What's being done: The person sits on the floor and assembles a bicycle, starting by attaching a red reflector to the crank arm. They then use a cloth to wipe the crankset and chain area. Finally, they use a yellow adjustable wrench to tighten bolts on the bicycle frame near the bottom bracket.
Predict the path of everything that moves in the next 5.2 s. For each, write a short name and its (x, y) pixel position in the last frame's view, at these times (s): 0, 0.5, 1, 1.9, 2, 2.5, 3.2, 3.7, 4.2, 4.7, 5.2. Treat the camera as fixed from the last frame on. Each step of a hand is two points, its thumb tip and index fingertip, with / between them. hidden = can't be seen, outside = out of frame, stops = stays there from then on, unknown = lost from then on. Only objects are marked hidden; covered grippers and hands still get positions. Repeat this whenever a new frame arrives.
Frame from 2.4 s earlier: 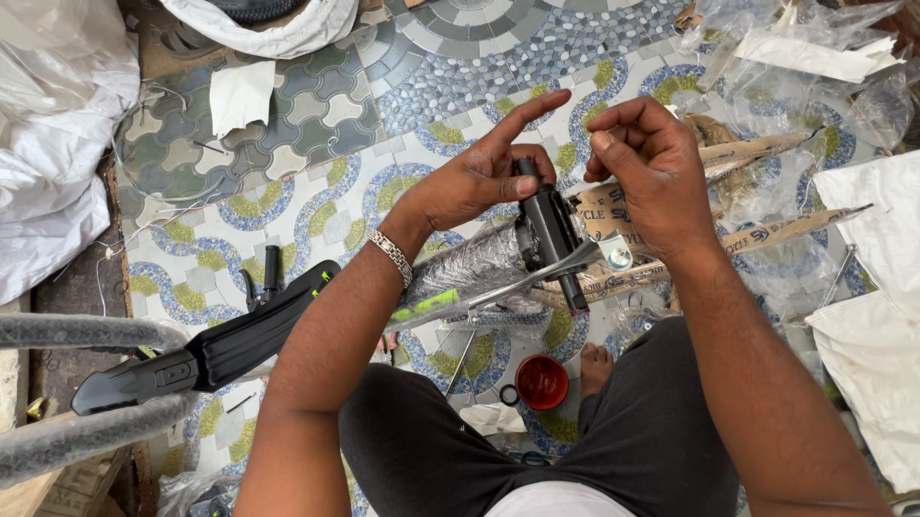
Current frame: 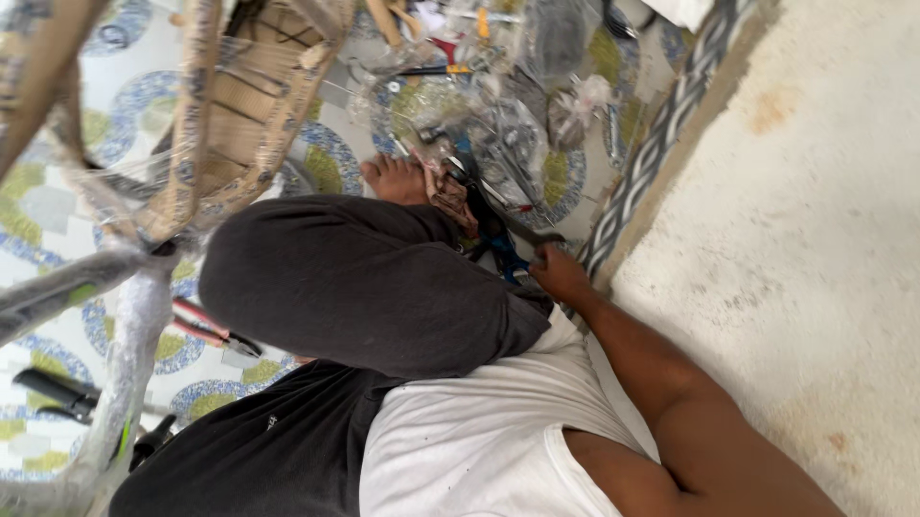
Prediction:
pinkish-brown cloth rag: (451, 198) (455, 211) (519, 162) (471, 173) (472, 173) (464, 180) (465, 169) (454, 163) (438, 157) (414, 148) (378, 134)
flat dark metal wrench: (515, 220) (507, 222) (496, 225) hidden hidden hidden hidden hidden hidden hidden hidden
right hand: (529, 269)/(539, 249) (469, 228)/(461, 214) (544, 154)/(511, 161) (491, 184)/(480, 172) (493, 185)/(482, 172) (486, 193)/(474, 182) (476, 185)/(457, 191) (453, 179)/(435, 186) (440, 180)/(428, 187) (433, 175)/(425, 175) (384, 175)/(369, 138)

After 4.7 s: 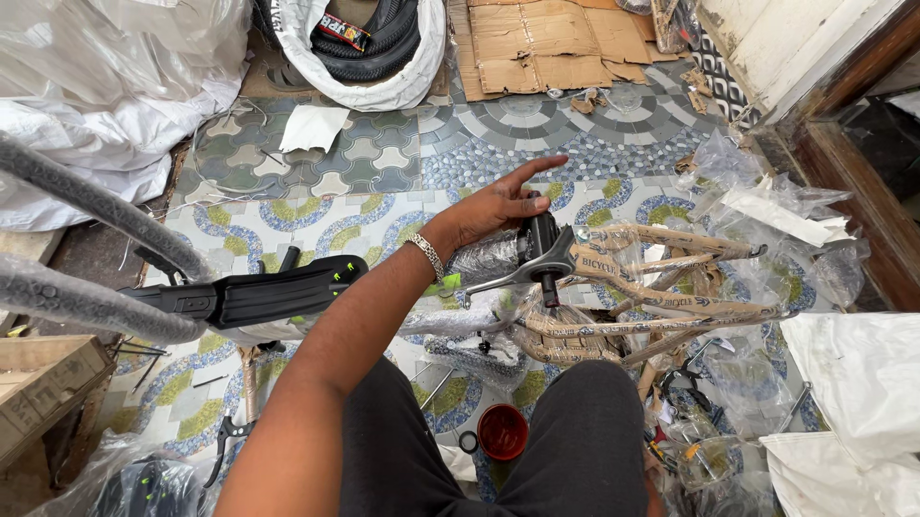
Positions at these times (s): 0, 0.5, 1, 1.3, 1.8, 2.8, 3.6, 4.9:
pinkish-brown cloth rag: (686, 422) (708, 393) (496, 374) (547, 332) (514, 388) (543, 379) (506, 422) outside
left hand: (549, 206)/(564, 158) (508, 180)/(508, 125) (413, 340)/(518, 270) (453, 364)/(557, 331) (435, 360)/(535, 321) (537, 492)/(558, 391) (504, 386)/(529, 368) (525, 285)/(517, 268)
right hand: (642, 448)/(627, 443) (717, 407)/(720, 389) (496, 379)/(517, 324) (531, 335)/(571, 287) (512, 403)/(532, 351) (569, 381)/(556, 393) (517, 428)/(512, 402) outside

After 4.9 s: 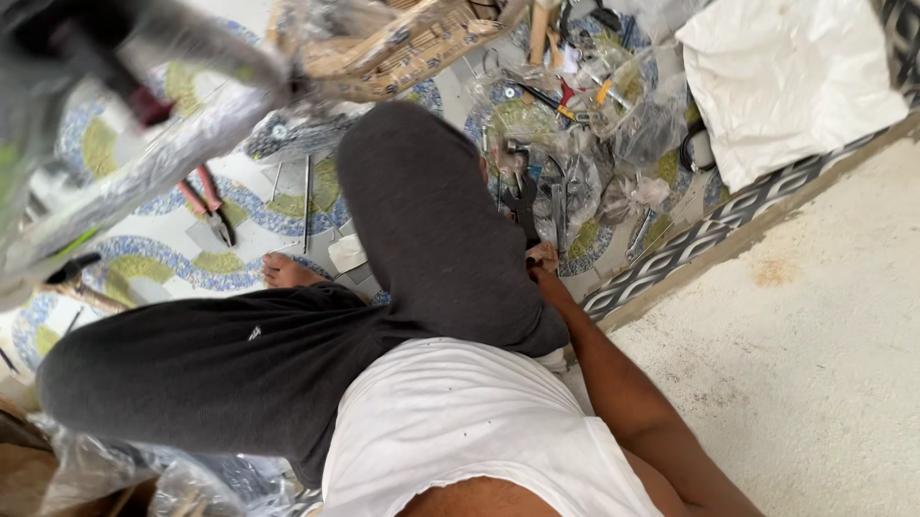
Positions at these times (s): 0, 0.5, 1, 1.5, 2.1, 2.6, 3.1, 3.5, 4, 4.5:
yellow and blue adjustable pliers: (551, 102) (551, 102) (551, 102) (659, 96) (716, 143) (573, 195) (570, 180) (583, 159) (319, 276) (218, 220)
right hand: (517, 277)/(522, 271) (571, 165)/(580, 162) (593, 137)/(591, 126) (654, 124)/(653, 128) (685, 161)/(716, 128) (575, 185)/(581, 166) (550, 190)/(568, 162) (573, 181)/(591, 137) (290, 330)/(272, 292) (226, 214)/(184, 129)

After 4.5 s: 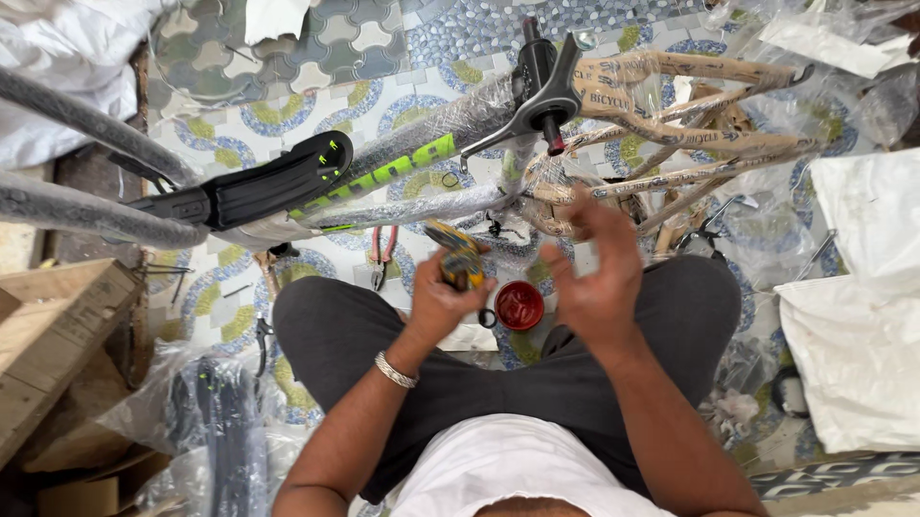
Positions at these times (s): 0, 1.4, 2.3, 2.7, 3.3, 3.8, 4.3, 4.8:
yellow and blue adjustable pliers: (459, 260) (454, 235) (407, 284) (419, 295) (446, 268) (451, 271) (449, 261) (441, 258)
left hand: (493, 284)/(485, 255) (480, 256)/(471, 237) (471, 295)/(458, 273) (476, 299)/(460, 281) (482, 293)/(468, 271) (486, 298)/(470, 270) (481, 285)/(466, 260) (472, 276)/(462, 267)
right hand: (536, 248)/(566, 197) (587, 200)/(561, 152) (582, 312)/(562, 290) (583, 319)/(564, 288) (570, 321)/(562, 280) (568, 331)/(559, 282) (555, 350)/(541, 305) (531, 357)/(531, 293)

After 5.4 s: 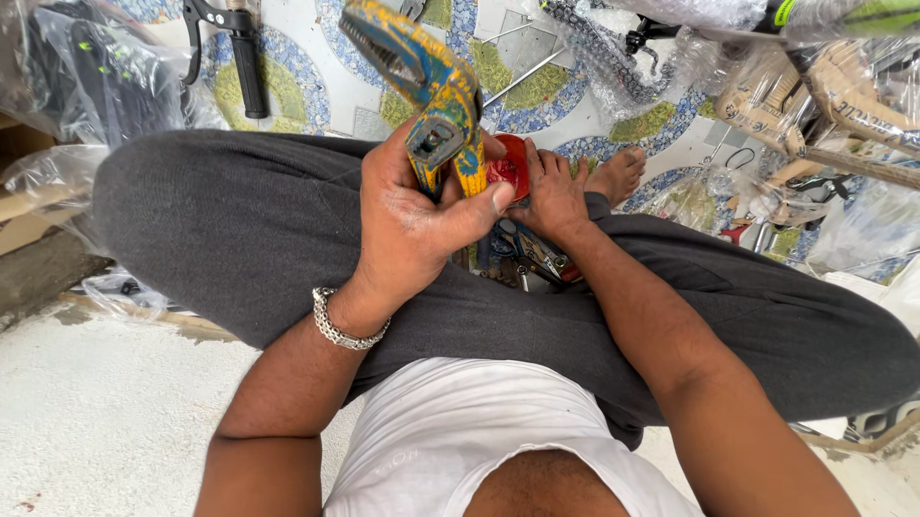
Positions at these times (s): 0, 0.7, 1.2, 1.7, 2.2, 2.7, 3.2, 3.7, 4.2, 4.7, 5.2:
yellow and blue adjustable pliers: (443, 122) (487, 128) (488, 126) (479, 129) (461, 125) (469, 122) (566, 230) outside hidden hidden hidden
left hand: (502, 192)/(489, 154) (517, 210)/(506, 141) (517, 207)/(504, 144) (507, 211)/(497, 130) (496, 209)/(479, 134) (508, 206)/(498, 148) (587, 307)/(603, 256) outside unknown
right hand: (506, 218)/(532, 139) (501, 205)/(515, 160) (516, 184)/(523, 151) (575, 125)/(536, 135) (554, 148)/(621, 137) (543, 132)/(554, 100) (510, 342)/(506, 298) (734, 441)/(742, 415) outside unknown

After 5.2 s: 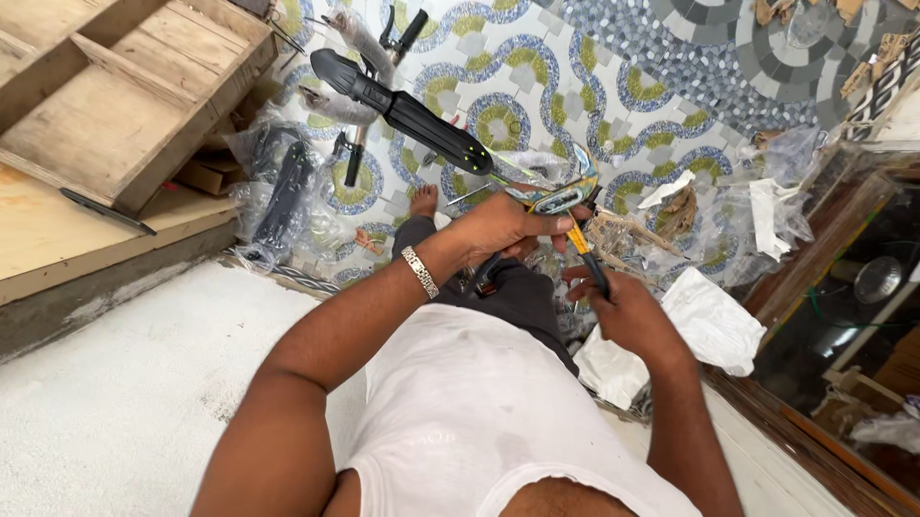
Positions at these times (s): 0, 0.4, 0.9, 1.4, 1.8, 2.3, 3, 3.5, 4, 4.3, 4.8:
yellow and blue adjustable pliers: (568, 205) (601, 209) (726, 193) (751, 212) (692, 184) (659, 171) (667, 171) (677, 171) (678, 173) (672, 176) (681, 174)
left hand: (568, 224)/(579, 220) (610, 228)/(620, 218) (754, 205)/(754, 207) (777, 215)/(781, 216) (647, 203)/(625, 190) (575, 123)/(570, 118) (581, 110)/(576, 107) stops
right hand: (594, 293)/(571, 276) (610, 294)/(589, 283) (733, 295)/(716, 289) (750, 304)/(726, 289) (731, 228)/(700, 207) (705, 197)/(666, 180) (696, 199)/(671, 184) (719, 200)/(703, 188) (698, 198)/(688, 182) (688, 194)/(679, 187) (723, 197)/(711, 192)

